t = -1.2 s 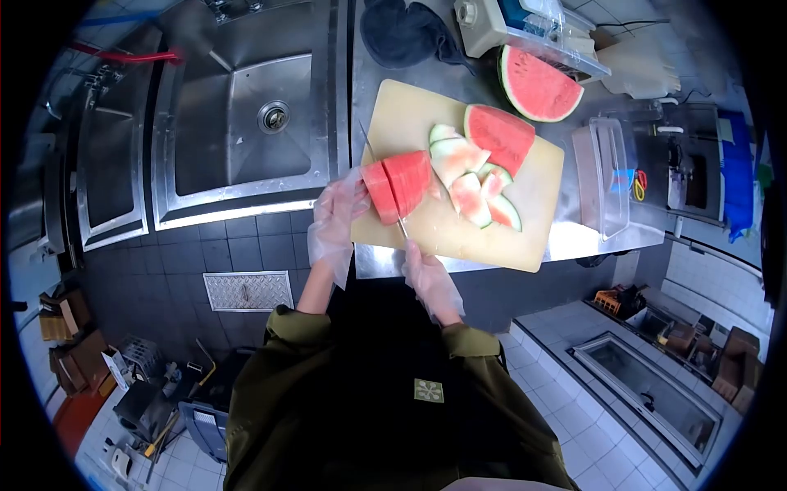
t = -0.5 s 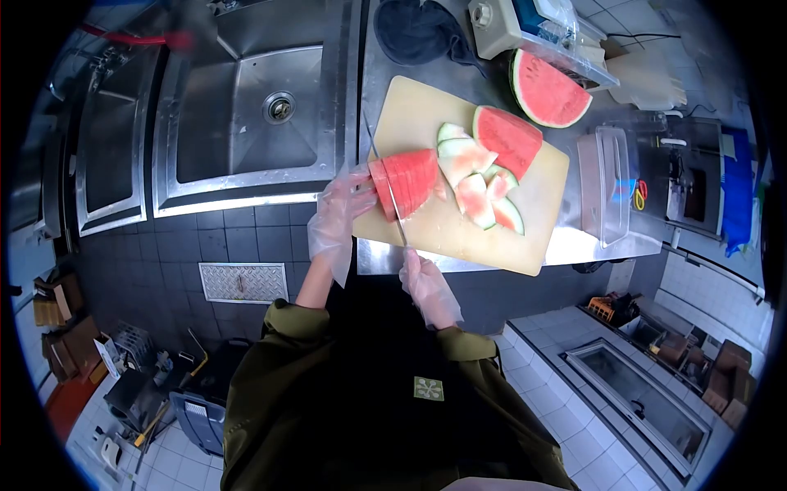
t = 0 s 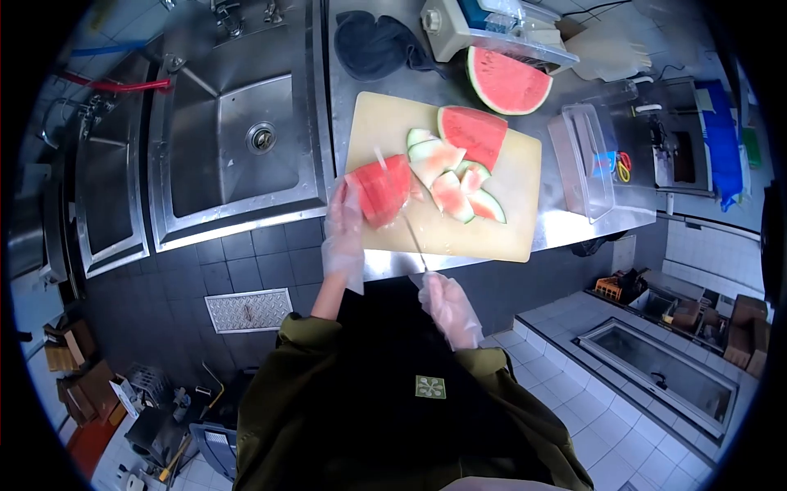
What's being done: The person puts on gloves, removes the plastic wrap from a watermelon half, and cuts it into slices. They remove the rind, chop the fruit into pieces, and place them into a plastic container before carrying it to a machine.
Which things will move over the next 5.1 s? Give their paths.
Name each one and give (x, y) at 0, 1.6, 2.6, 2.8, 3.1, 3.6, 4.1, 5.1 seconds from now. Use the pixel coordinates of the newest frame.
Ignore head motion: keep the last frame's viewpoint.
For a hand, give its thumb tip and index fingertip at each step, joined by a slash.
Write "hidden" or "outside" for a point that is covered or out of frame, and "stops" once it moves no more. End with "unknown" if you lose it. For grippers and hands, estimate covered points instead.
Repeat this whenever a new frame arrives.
large chef's knife with black handle: (412, 233) (375, 231) (361, 215) (354, 218) (345, 221) (339, 229) (342, 297) (509, 220)
peeled watermelon block, sliced: (380, 189) (389, 197) (389, 203) (390, 204) (385, 206) (382, 197) (383, 195) (392, 194)
left hand: (356, 200)/(348, 184) (362, 196)/(400, 178) (382, 199)/(406, 179) (376, 206)/(405, 183) (367, 213)/(398, 187) (358, 214)/(410, 178) (361, 210)/(408, 179) (359, 200)/(421, 180)
right hand: (426, 276)/(420, 292) (312, 293)/(317, 286) (313, 237)/(302, 232) (318, 236)/(299, 231) (321, 234)/(300, 231) (308, 247)/(283, 246) (293, 358)/(274, 364) (369, 219)/(426, 199)

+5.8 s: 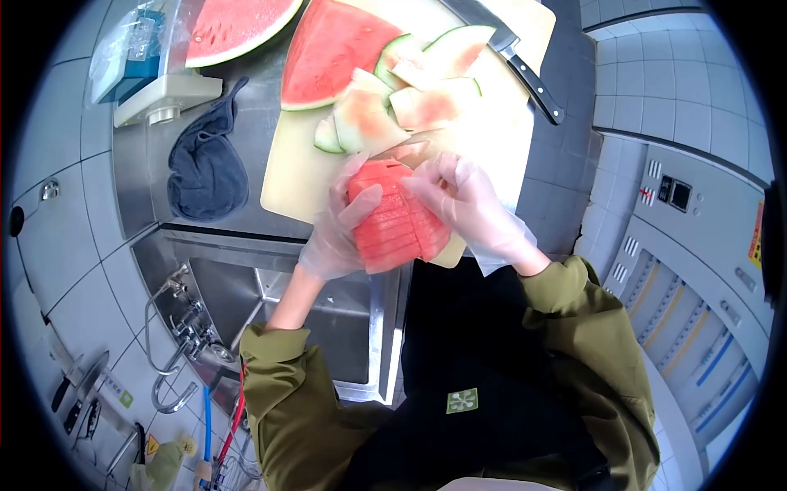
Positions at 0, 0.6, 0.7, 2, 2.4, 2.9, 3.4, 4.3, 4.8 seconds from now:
left hand: (402, 245)/(384, 190) (397, 235)/(381, 192) (396, 235)/(381, 192) (369, 210)/(359, 168) (370, 209)/(359, 169) (373, 204)/(363, 167) (371, 208)/(359, 170) (380, 220)/(368, 181) (394, 225)/(376, 181)
right hand: (416, 185)/(420, 191) (414, 204)/(413, 193) (417, 196)/(413, 188) (413, 199)/(412, 187) (450, 150)/(444, 154) (488, 91)/(478, 84) (526, 85)/(485, 71) (551, 137)/(515, 80) (414, 234)/(391, 165)

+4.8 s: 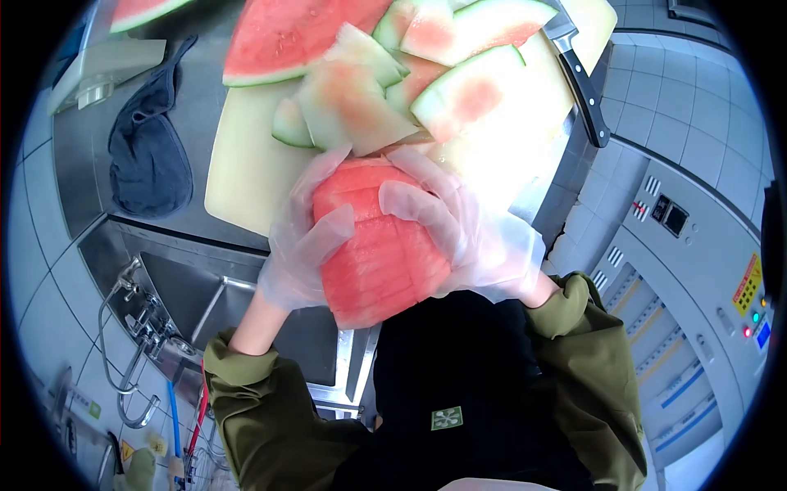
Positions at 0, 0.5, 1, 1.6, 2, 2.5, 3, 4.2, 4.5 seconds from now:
peeled watermelon block, sliced: (378, 239) (398, 201) (271, 190) (271, 190) (271, 206) (275, 245) hidden hidden hidden
small stack of watermelon slices: hidden hidden (418, 252) (459, 226) (451, 214) (550, 213) hidden hidden hidden
small stack of watermelon slices: hidden hidden (395, 174) (404, 170) (404, 170) (404, 170) (404, 170) (414, 151) (403, 206)
left hand: (378, 256)/(360, 209) (433, 263)/(360, 117) (231, 214)/(269, 136) (190, 185)/(268, 126) (204, 214)/(251, 157) (286, 237)/(265, 216) unknown
right hand: (404, 273)/(387, 188) (407, 261)/(417, 147) (426, 220)/(426, 146) (510, 185)/(501, 152) (421, 225)/(447, 158) (565, 219)/(543, 145) unknown

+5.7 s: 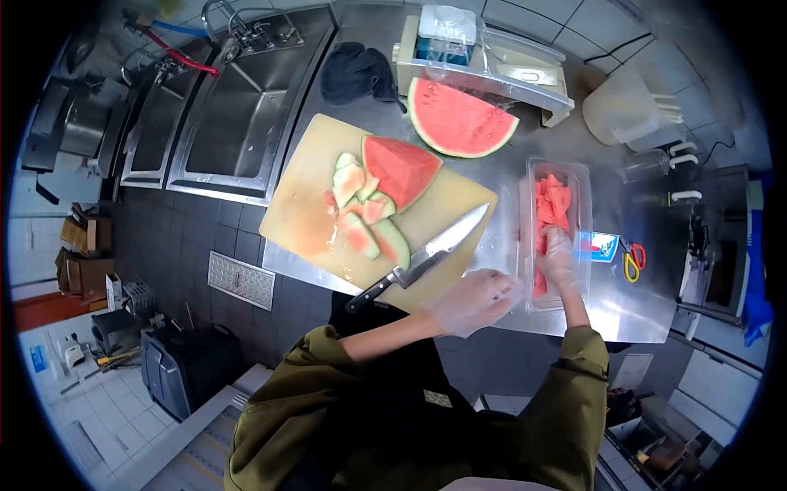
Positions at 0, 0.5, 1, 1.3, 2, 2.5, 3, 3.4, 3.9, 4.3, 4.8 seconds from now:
large chef's knife with black handle: (424, 255) (424, 255) (432, 257) (479, 274) (508, 218) (477, 192) (448, 111) (488, 213) (469, 240) (403, 251) (364, 231)
watermelon wedge with striped rind: (401, 168) (401, 168) (401, 168) (401, 168) (401, 168) (401, 168) (402, 174) (421, 227) (405, 223) (395, 215) (402, 221)
pile of watermelon rind scraps: (365, 209) (359, 201) (342, 181) (337, 177) stops
left hand: (509, 299)/(514, 285) (397, 259)/(409, 252) (344, 242)/(362, 236) (355, 181)/(357, 168) (379, 243)/(385, 239) (319, 158)/(313, 163) (403, 137)/(377, 127) (436, 239)/(436, 219) (382, 229)/(384, 225) (368, 211)/(365, 199) (378, 212)/(369, 195)
right hand: (535, 251)/(545, 230) (481, 284)/(482, 285) (369, 284)/(380, 294) (399, 290)/(404, 291) (461, 276)/(467, 277) (453, 263)/(461, 267) (439, 188)/(446, 169) (450, 265)/(456, 258) (442, 322)/(454, 314) (384, 324)/(390, 323) (365, 301)/(375, 310)

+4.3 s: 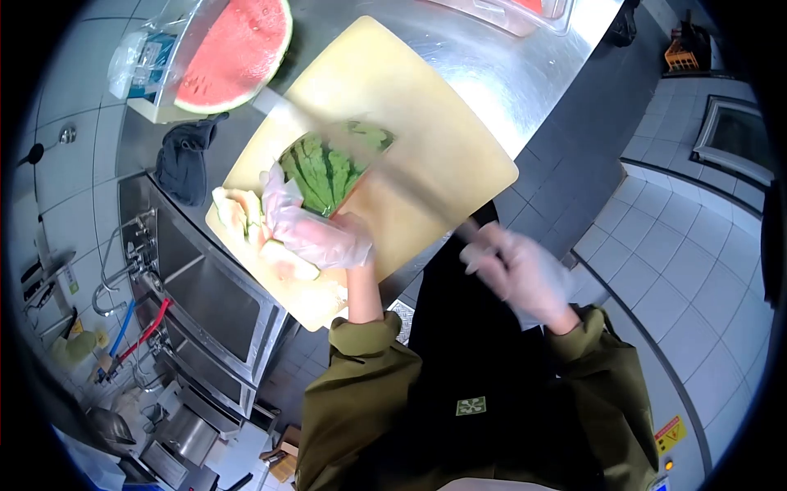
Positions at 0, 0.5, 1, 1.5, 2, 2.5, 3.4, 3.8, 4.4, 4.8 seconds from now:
large chef's knife with black handle: (387, 172) (345, 212) (363, 209) (359, 160) (375, 139) (367, 160) (329, 192) (328, 150) (348, 148) (351, 143)
watermelon wedge with striped rind: (332, 166) (342, 159) (348, 158) (341, 163) (337, 160) (316, 174) stops
left hand: (306, 203)/(284, 205) (306, 193)/(273, 201) (319, 185)/(283, 190) (313, 188)/(273, 190) (310, 189)/(270, 191) (293, 209)/(261, 201) (295, 203)/(262, 206) (295, 204)/(262, 206) (305, 195)/(273, 200) (325, 186)/(250, 198)
right hand: (473, 258)/(478, 243) (430, 262)/(451, 251) (433, 260)/(471, 253) (412, 206)/(445, 200) (425, 165)/(451, 186) (443, 189)/(459, 202) (399, 241)/(425, 237) (386, 202)/(410, 204) (397, 186)/(412, 209) (401, 177)/(414, 210)

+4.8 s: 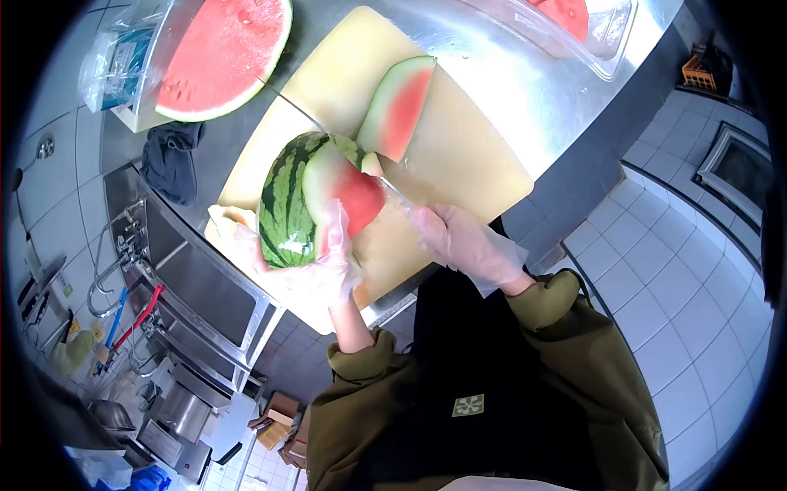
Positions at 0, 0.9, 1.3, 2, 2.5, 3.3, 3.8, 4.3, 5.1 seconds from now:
large chef's knife with black handle: (357, 157) (353, 172) (358, 164) (287, 213) (307, 166) (364, 195) (351, 216) (357, 190) (363, 200)
watermelon wedge with striped rind: (317, 199) (301, 199) (292, 200) (297, 190) (294, 202) (290, 209) (286, 219) (289, 214) (324, 217)
broad rind slice: hidden (375, 131) (378, 122) (393, 106) stops
left hand: (329, 213)/(249, 229) (316, 213)/(253, 227) (296, 220)/(239, 222) (288, 220)/(261, 223) (275, 225)/(239, 235) (319, 219)/(304, 206) (322, 221)/(308, 209) (330, 219)/(311, 205) (302, 211)/(297, 194)
right hand: (411, 211)/(420, 238) (380, 254)/(387, 261) (414, 245)/(422, 253) (365, 268)/(381, 248) (367, 235)/(387, 233) (420, 258)/(426, 290) (429, 279)/(427, 276) (408, 254)/(418, 261) (443, 257)/(450, 255)

